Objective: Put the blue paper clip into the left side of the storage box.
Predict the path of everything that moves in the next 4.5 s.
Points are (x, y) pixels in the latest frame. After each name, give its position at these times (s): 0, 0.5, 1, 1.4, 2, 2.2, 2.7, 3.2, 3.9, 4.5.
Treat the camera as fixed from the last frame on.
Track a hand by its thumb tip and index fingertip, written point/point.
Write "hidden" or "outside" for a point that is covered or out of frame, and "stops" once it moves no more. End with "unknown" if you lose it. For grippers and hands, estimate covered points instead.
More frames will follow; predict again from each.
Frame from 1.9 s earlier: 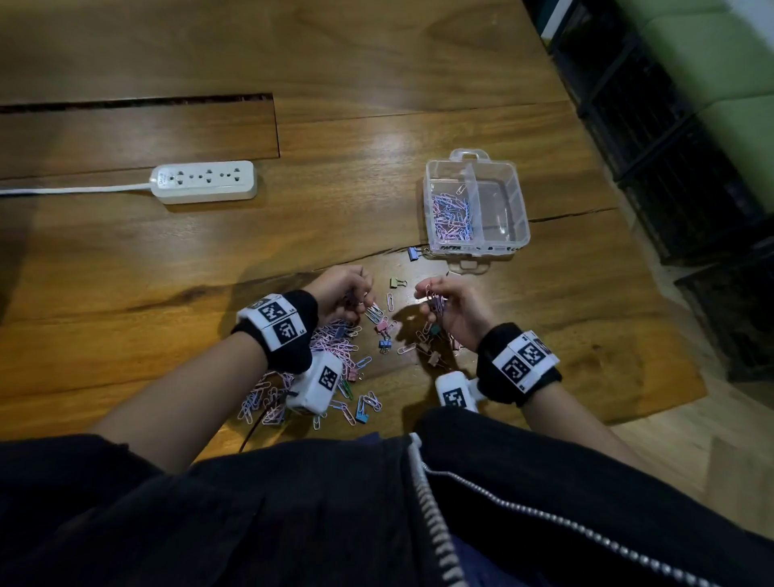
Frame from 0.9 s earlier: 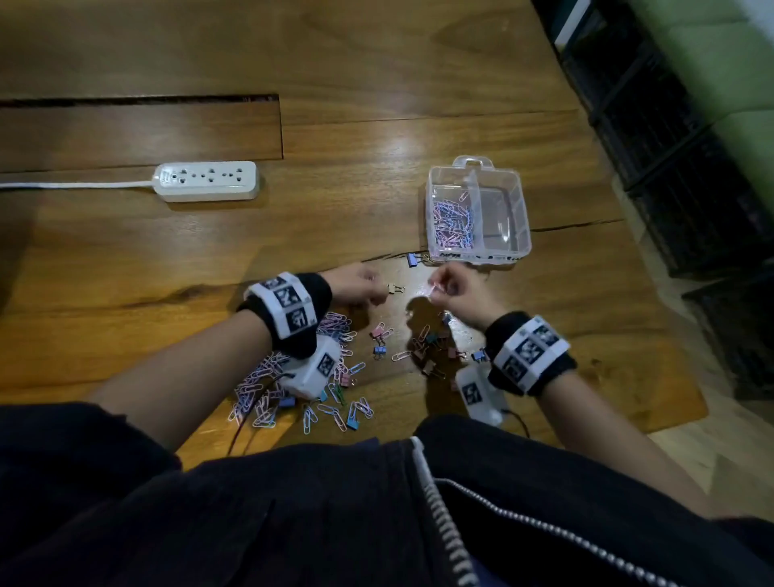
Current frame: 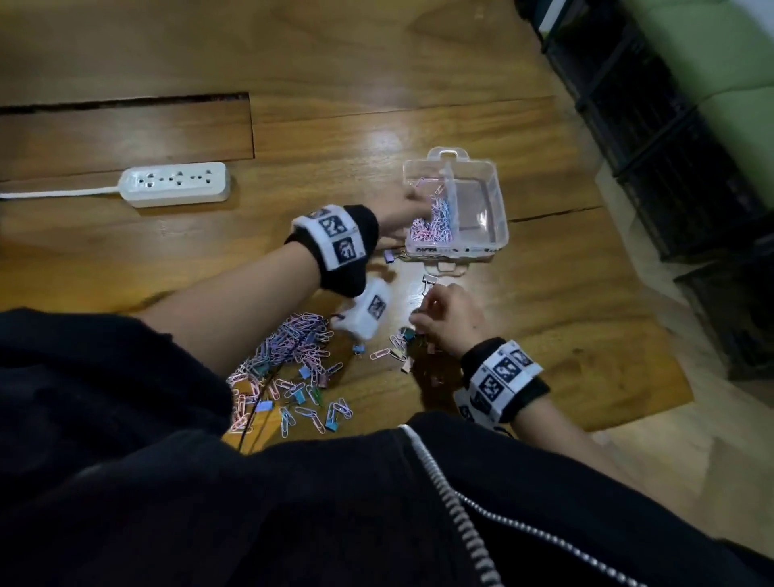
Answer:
left hand: (435, 217)/(439, 211) (356, 331)/(358, 332) (376, 326)/(359, 315) (377, 331)/(379, 317) (380, 304)/(391, 302) (384, 311)/(387, 331) (388, 343)/(372, 350) (335, 299)/(333, 303) (338, 338)/(326, 334) (295, 304)/(303, 310)
right hand: (410, 315)/(422, 310) (394, 342)/(412, 329) (396, 346)/(410, 334) (410, 339)/(414, 315) (412, 338)/(403, 320) (428, 320)/(426, 317) (438, 333)/(445, 339) (428, 338)/(431, 336) (346, 340)/(353, 357) (353, 352)/(372, 337)

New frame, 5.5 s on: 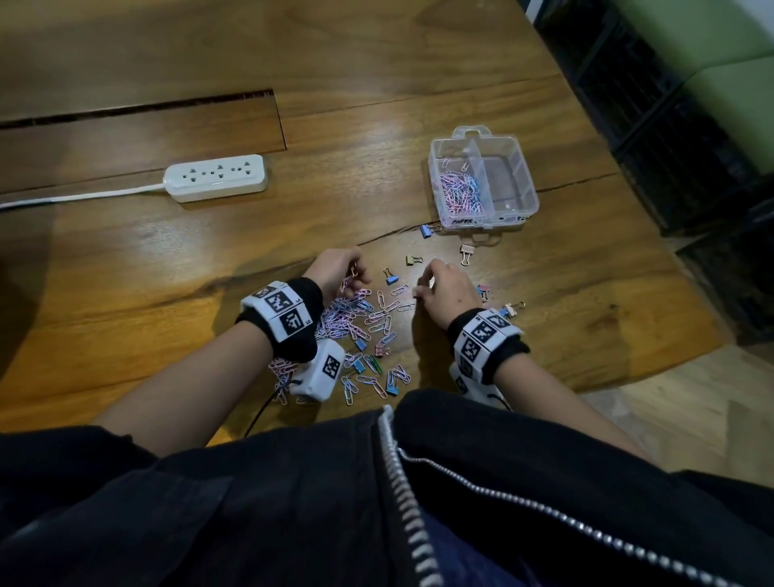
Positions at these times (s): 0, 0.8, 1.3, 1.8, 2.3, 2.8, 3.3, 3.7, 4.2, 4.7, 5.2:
bunch of colorful paper clips: (352, 278) (337, 281) (328, 283) (336, 291) (343, 299) (297, 303) (306, 304) (312, 305) (320, 307) (335, 289) (378, 254)
small bunch of colorful paper clips: hidden hidden (422, 295) (412, 297) (402, 299) (385, 304) (369, 310) (393, 300) (406, 310) (389, 306) hidden
left hand: (358, 252)/(365, 267) (392, 314)/(378, 320) (332, 274)/(337, 270) (360, 315)/(358, 288) (356, 270)/(359, 288) (317, 267)/(319, 288) (330, 315)/(287, 295) (339, 309)/(325, 310) (333, 280)/(335, 295) (356, 307)/(327, 272) (358, 304)/(349, 313)
right hand: (417, 283)/(425, 276) (417, 315)/(413, 309) (409, 279)/(410, 284) (382, 323)/(391, 314) (403, 286)/(391, 289) (326, 326)/(346, 294) (371, 309)/(373, 307) (395, 304)/(394, 300) (393, 282)/(392, 292) (369, 307)/(392, 303) (372, 319)/(387, 301)

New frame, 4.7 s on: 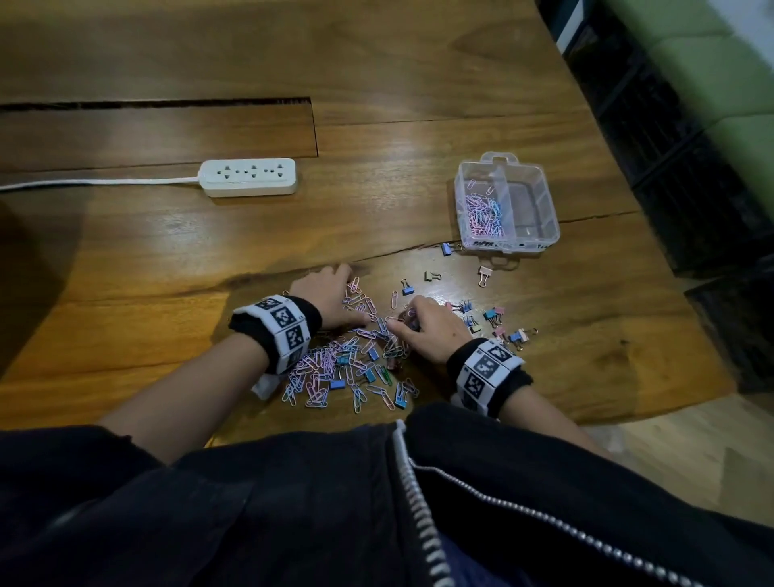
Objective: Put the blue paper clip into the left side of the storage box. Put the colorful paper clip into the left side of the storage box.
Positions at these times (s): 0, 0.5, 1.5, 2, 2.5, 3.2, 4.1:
bunch of colorful paper clips: (353, 297) (399, 267) (488, 210) hidden hidden hidden hidden
small bunch of colorful paper clips: (405, 320) hidden hidden (495, 216) hidden hidden hidden
left hand: (372, 316)/(347, 279) (375, 314)/(364, 322) (518, 157)/(496, 185) (361, 235)/(367, 227) (333, 307)/(339, 275) (382, 333)/(386, 304) (317, 269)/(307, 278)
right hand: (386, 318)/(408, 317) (387, 330)/(403, 314) (509, 224)/(516, 234) (502, 183)/(487, 199) (408, 336)/(399, 313) (396, 342)/(409, 296) (393, 340)/(386, 326)

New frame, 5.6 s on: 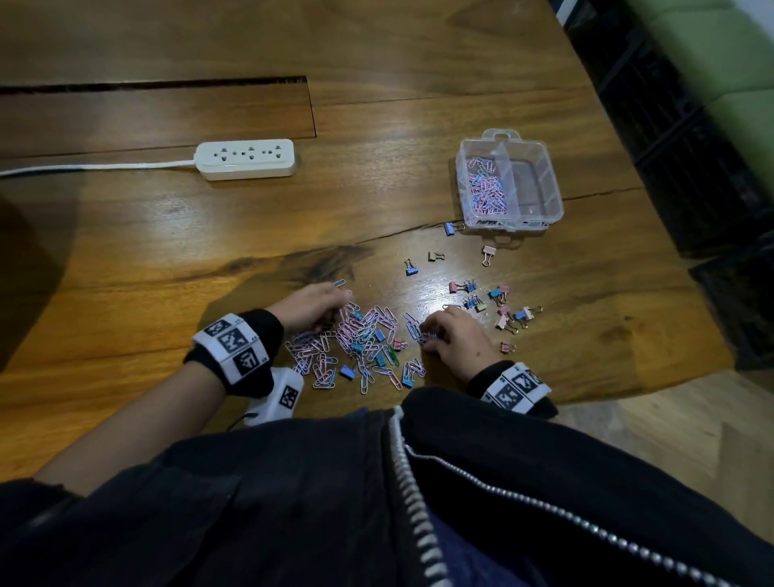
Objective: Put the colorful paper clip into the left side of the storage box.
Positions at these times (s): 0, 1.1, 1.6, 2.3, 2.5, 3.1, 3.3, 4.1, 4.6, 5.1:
bunch of colorful paper clips: hidden hidden hidden hidden hidden hidden hidden (359, 289) (384, 294) hidden
small bunch of colorful paper clips: hidden (447, 311) (452, 318) (458, 328) (475, 334) (456, 317) (450, 311) (468, 314) (479, 316) hidden
left hand: (350, 294)/(348, 308) (337, 279)/(326, 273) (345, 265)/(346, 274) (367, 282)/(353, 280) (364, 281)/(354, 294) (354, 283)/(354, 292) (355, 312)/(353, 298) (365, 273)/(364, 278) (384, 285)/(388, 295) (406, 325)/(374, 305)
right hand: (425, 339)/(423, 323) (449, 319)/(439, 303) (425, 345)/(438, 332) (457, 324)/(443, 325) (464, 316)/(464, 323) (430, 330)/(434, 334) (446, 308)/(435, 302) (409, 333)/(410, 326) (475, 296)/(467, 298) (451, 304)/(456, 293)

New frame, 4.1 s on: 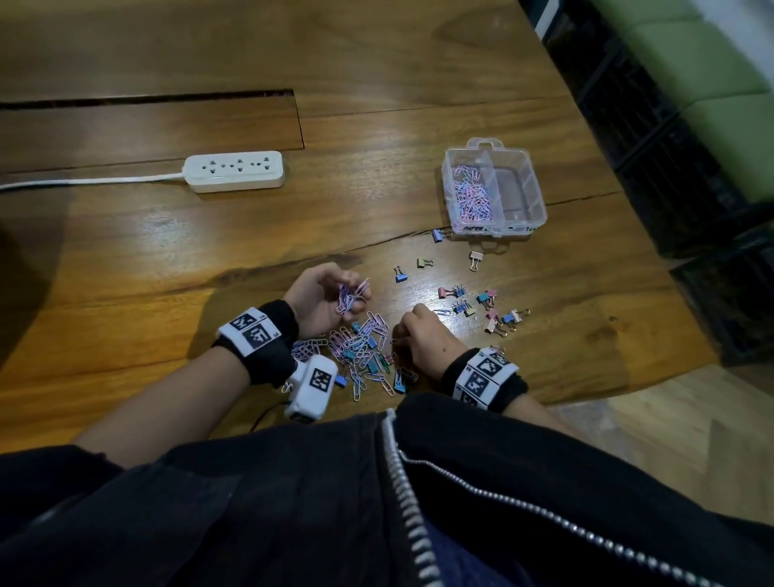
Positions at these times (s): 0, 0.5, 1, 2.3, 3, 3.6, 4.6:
bunch of colorful paper clips: (350, 297) (375, 302) hidden hidden (363, 290) (482, 188) hidden
small bunch of colorful paper clips: (457, 319) (468, 320) hidden hidden (407, 336) (537, 240) hidden
left hand: (355, 281)/(353, 286) (374, 292)/(378, 302) (397, 331)/(365, 312) (377, 309)/(348, 315) (375, 281)/(370, 277) (496, 139)/(491, 158) (354, 345)/(376, 321)
right hand: (400, 339)/(401, 333) (464, 301)/(456, 303) (440, 309)/(446, 299) (383, 329)/(389, 319) (413, 333)/(412, 329) (517, 230)/(520, 235) (410, 379)/(419, 356)

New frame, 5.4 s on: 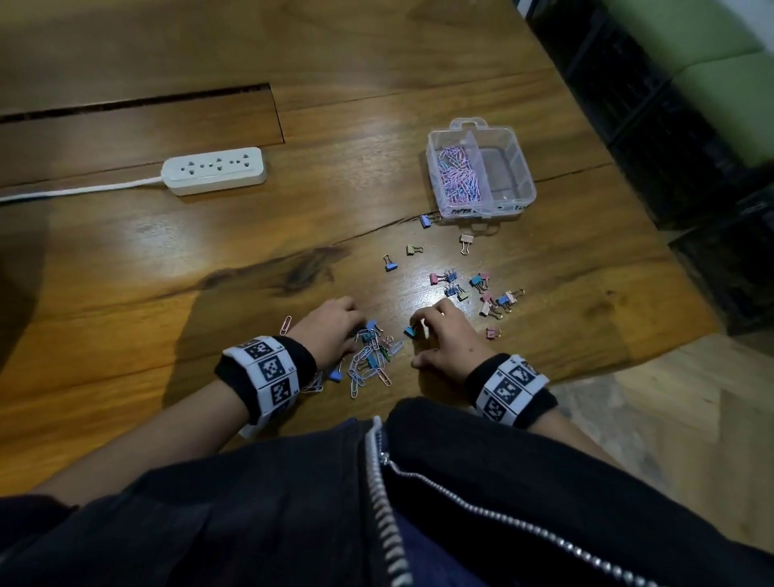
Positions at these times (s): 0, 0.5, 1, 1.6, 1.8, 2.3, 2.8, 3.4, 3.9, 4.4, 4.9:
bunch of colorful paper clips: hidden hidden hidden (334, 296) (332, 298) (328, 303) (324, 308) (322, 323) (321, 336) hidden hidden
teal binder clip: (410, 332) (409, 333) (409, 333) (408, 333) (422, 292) stops
left hand: (362, 342)/(369, 315) (356, 338)/(369, 325) (362, 323)/(371, 313) (338, 289)/(347, 284) (365, 316)/(361, 315) (379, 327)/(372, 318) (340, 280)/(346, 291) (356, 326)/(345, 319) (331, 321)/(324, 311) (369, 332)/(342, 337) (354, 307)/(361, 322)
right hand: (410, 359)/(411, 321) (436, 323)/(430, 310) (436, 331)/(430, 314) (433, 343)/(407, 342) (433, 316)/(412, 314) (397, 352)/(399, 342) (415, 346)/(396, 345) (380, 335)/(398, 333) (386, 357)/(381, 337) (396, 341)/(401, 334) (407, 334)/(400, 326)

